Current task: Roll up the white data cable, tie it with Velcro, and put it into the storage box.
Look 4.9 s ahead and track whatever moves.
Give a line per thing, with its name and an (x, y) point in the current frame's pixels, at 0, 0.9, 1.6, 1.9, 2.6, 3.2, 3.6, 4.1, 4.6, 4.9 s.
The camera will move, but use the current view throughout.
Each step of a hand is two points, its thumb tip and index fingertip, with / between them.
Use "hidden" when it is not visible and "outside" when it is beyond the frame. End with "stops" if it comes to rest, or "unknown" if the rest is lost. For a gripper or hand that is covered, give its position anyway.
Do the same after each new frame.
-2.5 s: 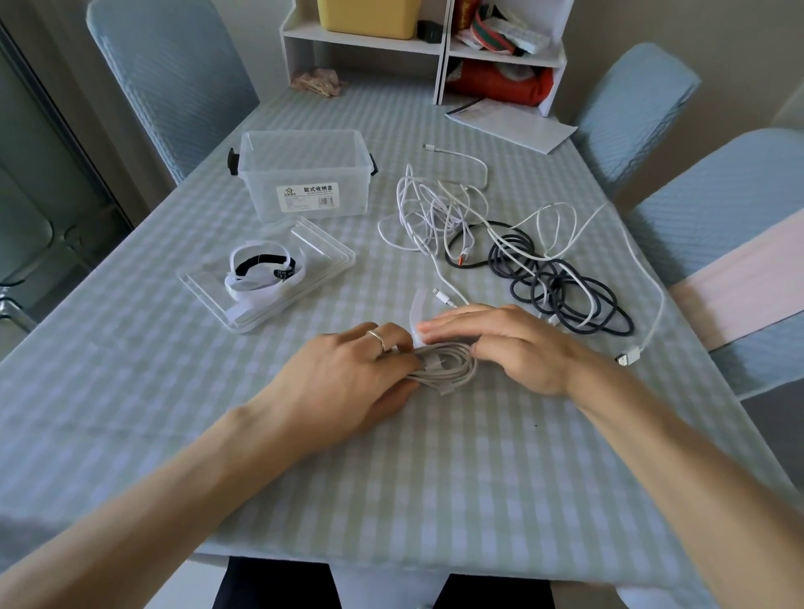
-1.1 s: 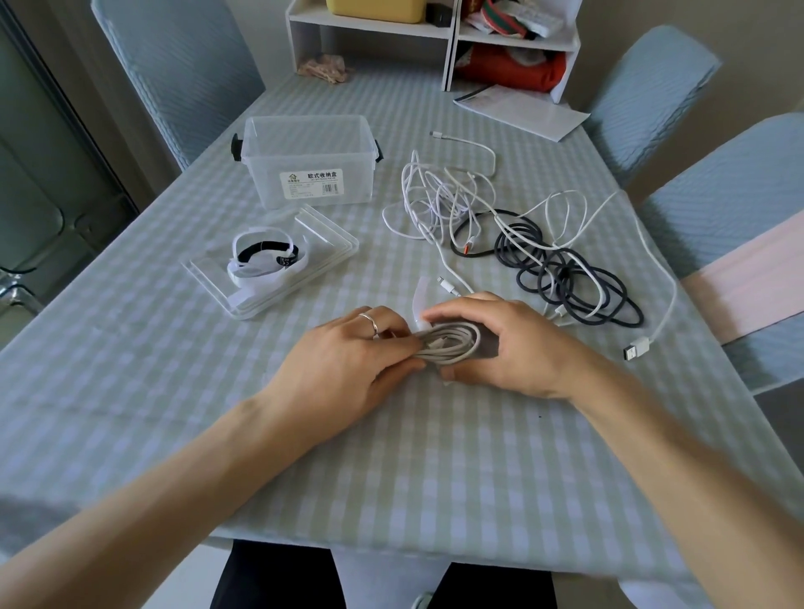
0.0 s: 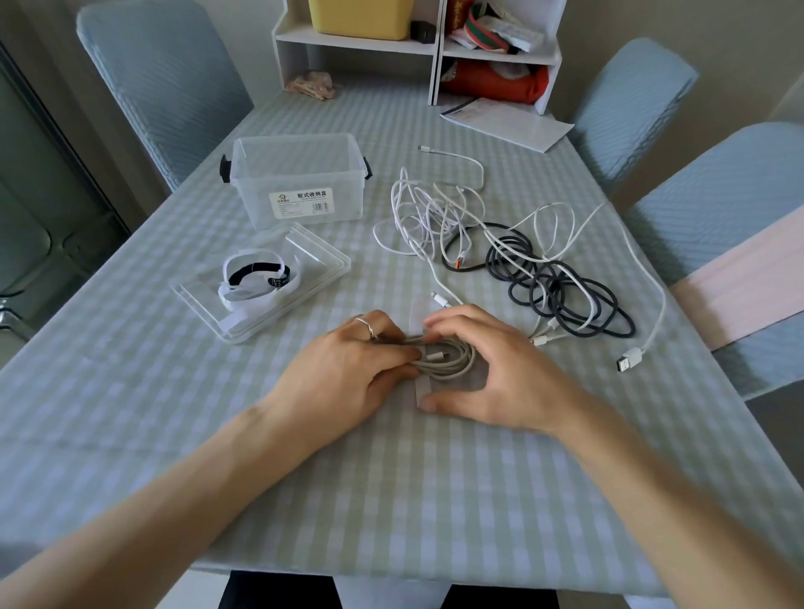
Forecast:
coiled white data cable: (433, 357) (423, 354) (430, 351) (416, 351) (413, 361) (396, 356) (397, 357) (405, 357) (414, 342) (416, 334)
white Velcro strap: (423, 377) (418, 351) (421, 348) (419, 347) (414, 353) (415, 356) (412, 359) (410, 360) (408, 345) (413, 334)
left hand: (415, 364)/(425, 355) (412, 356)/(419, 351) (414, 352)/(417, 355) (416, 353)/(423, 351) (411, 355)/(418, 349) (403, 362)/(409, 350) (406, 366)/(411, 351) (405, 365)/(405, 354) (386, 351)/(394, 339) (381, 317)/(391, 314)
right hand: (419, 407)/(421, 337) (409, 341)/(415, 342) (416, 310)/(417, 290) (425, 332)/(419, 334) (428, 348)/(421, 352) (425, 393)/(436, 383) (410, 362)/(419, 356) (423, 358)/(421, 355) (408, 345)/(407, 331) (418, 331)/(419, 316)

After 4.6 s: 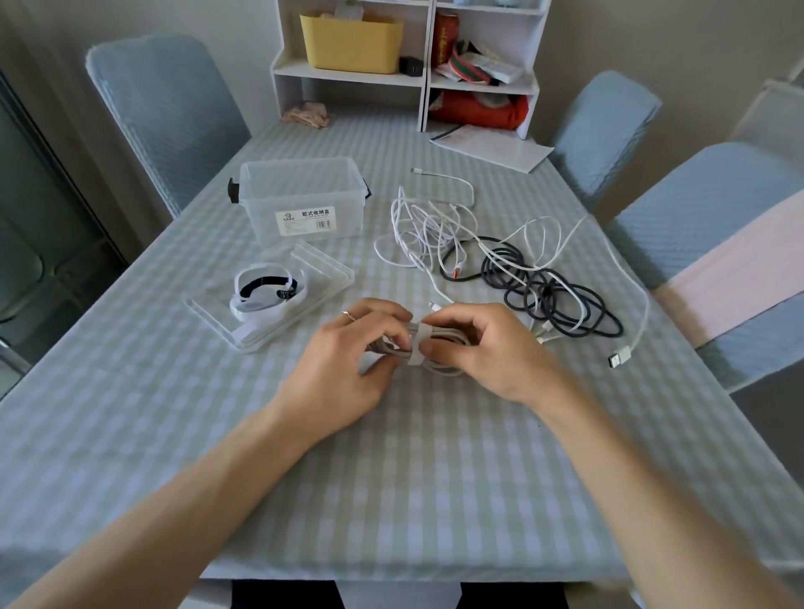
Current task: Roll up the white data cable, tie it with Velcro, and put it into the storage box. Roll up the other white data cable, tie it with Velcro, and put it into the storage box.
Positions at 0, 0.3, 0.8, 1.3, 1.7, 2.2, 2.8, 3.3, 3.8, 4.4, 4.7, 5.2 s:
coiled white data cable: (421, 345) (422, 338) (419, 328) (352, 277) (309, 153) (324, 200) (328, 198) (312, 206) stops
white Velcro strap: (418, 344) (422, 334) (418, 328) (350, 273) (300, 140) (317, 190) (312, 188) (305, 170) hidden hidden hidden hidden
long white data cable: (538, 267) (538, 267) (538, 267) (538, 267) (538, 267) (538, 267) (538, 267) (538, 267) (476, 332) (472, 312) (463, 312) (450, 296)
left hand: (394, 355)/(403, 341) (389, 322)/(398, 320) (382, 321)/(391, 315) (324, 261)/(335, 265) (278, 139)/(273, 139) (301, 185)/(294, 188) (312, 194)/(309, 189) (386, 260)/(393, 255) (459, 320)/(461, 317) (430, 304)/(422, 293) (417, 262)/(407, 303) (411, 307)/(421, 282)
right hand: (415, 347)/(414, 334) (425, 334)/(425, 319) (440, 319)/(432, 325) (443, 277)/(435, 280) (401, 178)/(397, 188) (385, 185)/(383, 192) (405, 200)/(401, 206) (467, 259)/(461, 256) (479, 342)/(470, 326) (477, 307)/(473, 319) (471, 310)/(473, 330) (481, 316)/(477, 340)

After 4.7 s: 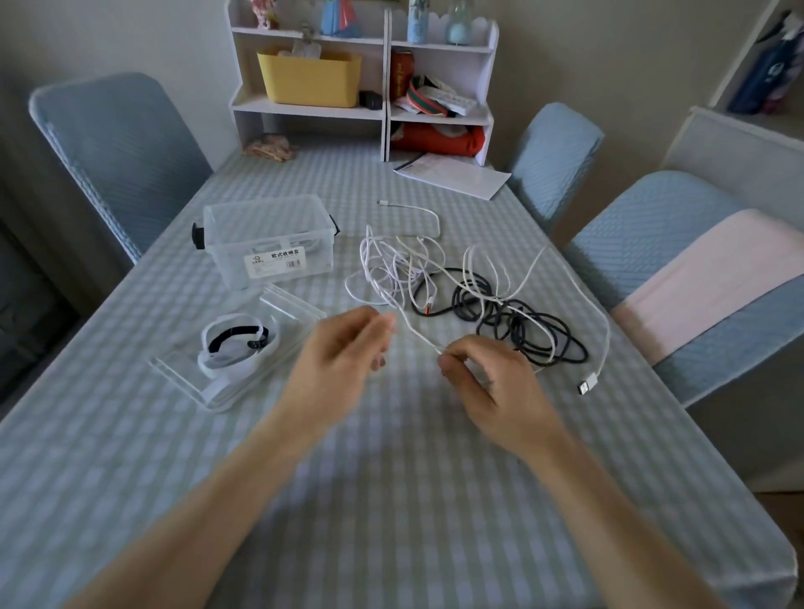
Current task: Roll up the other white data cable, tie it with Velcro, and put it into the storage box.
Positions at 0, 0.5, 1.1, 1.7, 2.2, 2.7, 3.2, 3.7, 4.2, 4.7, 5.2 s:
long white data cable: (437, 352) (424, 334) (434, 344) (374, 313) (388, 333) (384, 365) (386, 358) (388, 345) (387, 349) (397, 359) (366, 323)
left hand: (389, 313)/(381, 354) (386, 350)/(394, 325) (373, 316)/(382, 347) (328, 302)/(344, 310) (374, 323)/(384, 321) (375, 321)/(380, 337) (365, 319)/(370, 328) (371, 306)/(375, 331) (364, 323)/(358, 345) (396, 333)/(383, 351) (333, 284)/(325, 332)
right hand: (444, 353)/(448, 370) (454, 359)/(453, 379) (451, 361)/(458, 380) (383, 331)/(380, 324) (411, 310)/(394, 308) (394, 337)/(392, 365) (401, 340)/(387, 353) (400, 328)/(397, 362) (393, 347)/(394, 350) (403, 332)/(401, 359) (411, 324)/(425, 347)

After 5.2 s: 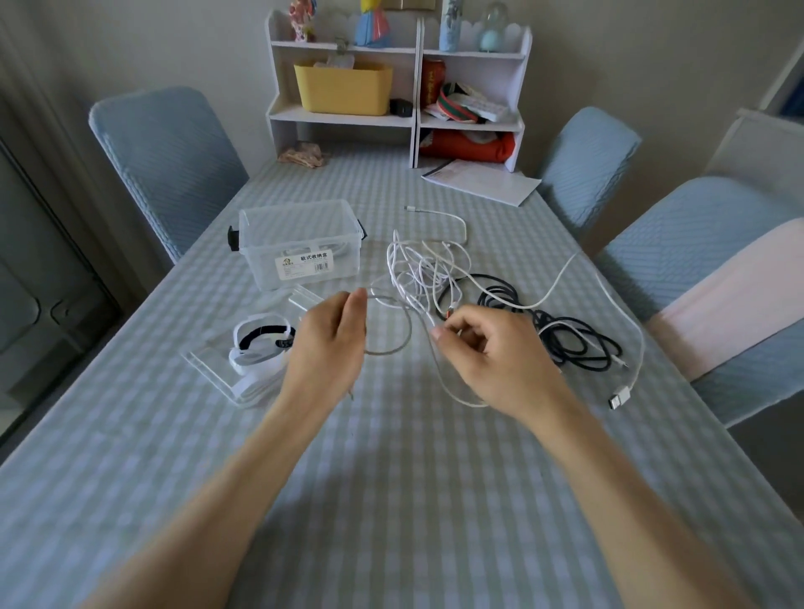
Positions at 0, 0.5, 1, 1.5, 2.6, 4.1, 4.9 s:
long white data cable: (389, 326) (455, 322) (803, 377) outside outside (397, 339) (390, 342)
left hand: (358, 287)/(349, 334) (439, 287)/(434, 320) (668, 245)/(677, 288) (706, 349)/(734, 391) (679, 411)/(630, 429) (370, 298)/(396, 338) (372, 318)/(380, 325)
right hand: (434, 329)/(448, 352) (489, 434)/(506, 393) outside outside outside (411, 314)/(398, 324) (396, 324)/(388, 333)

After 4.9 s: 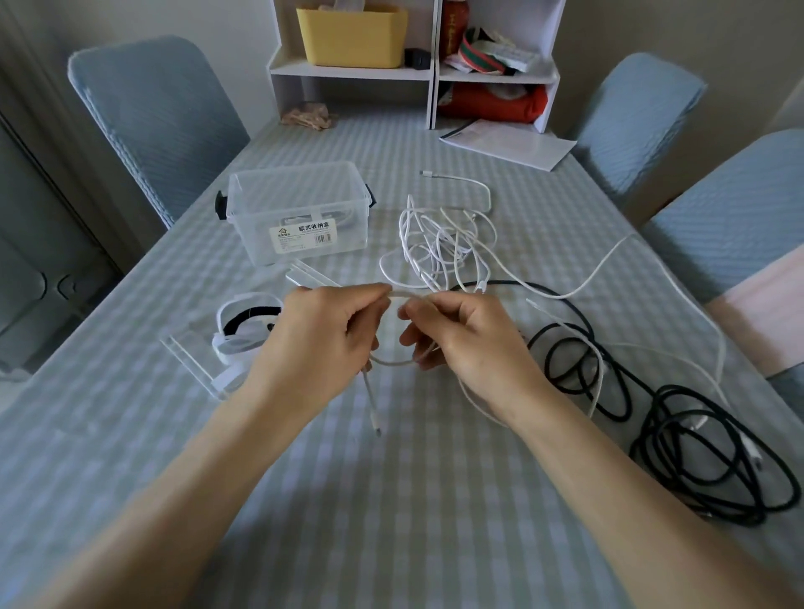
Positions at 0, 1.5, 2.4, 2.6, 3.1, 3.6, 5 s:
long white data cable: (400, 329) (403, 321) (407, 343) (399, 350) (407, 373) (405, 364) (398, 339)
left hand: (379, 300)/(388, 309) (378, 322)/(387, 314) (363, 335)/(396, 296) (363, 340)/(392, 294) (400, 337)/(410, 314) (382, 341)/(385, 341) (371, 326)/(352, 354)
right hand: (408, 308)/(398, 319) (431, 293)/(410, 305) (423, 307)/(415, 338) (419, 315)/(407, 348) (405, 334)/(418, 373) (409, 334)/(395, 352) (411, 325)/(443, 370)

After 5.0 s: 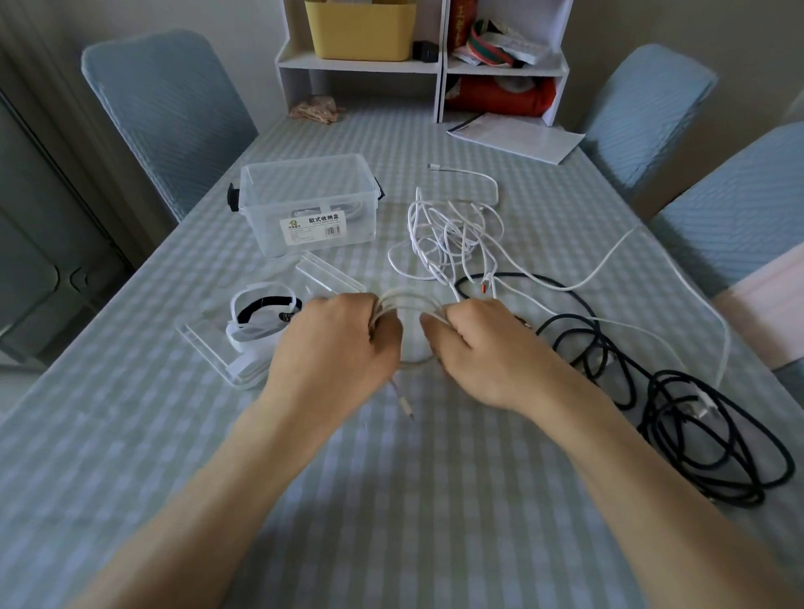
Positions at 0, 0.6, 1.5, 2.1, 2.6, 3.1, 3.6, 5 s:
long white data cable: (408, 326) (399, 320) (390, 324) (373, 296) (404, 323) (406, 330) (410, 357) (422, 372)
left hand: (382, 314)/(364, 340) (381, 286)/(385, 339) (367, 300)/(348, 341) (361, 286)/(356, 321) (391, 305)/(373, 324) (357, 317)/(386, 314) (392, 323)/(402, 318) (390, 333)/(409, 342)
right hand: (421, 313)/(453, 357) (416, 306)/(448, 350) (410, 323)/(424, 345) (420, 281)/(413, 323) (417, 307)/(427, 339) (427, 313)/(462, 343) (425, 332)/(446, 352) (420, 303)/(469, 334)

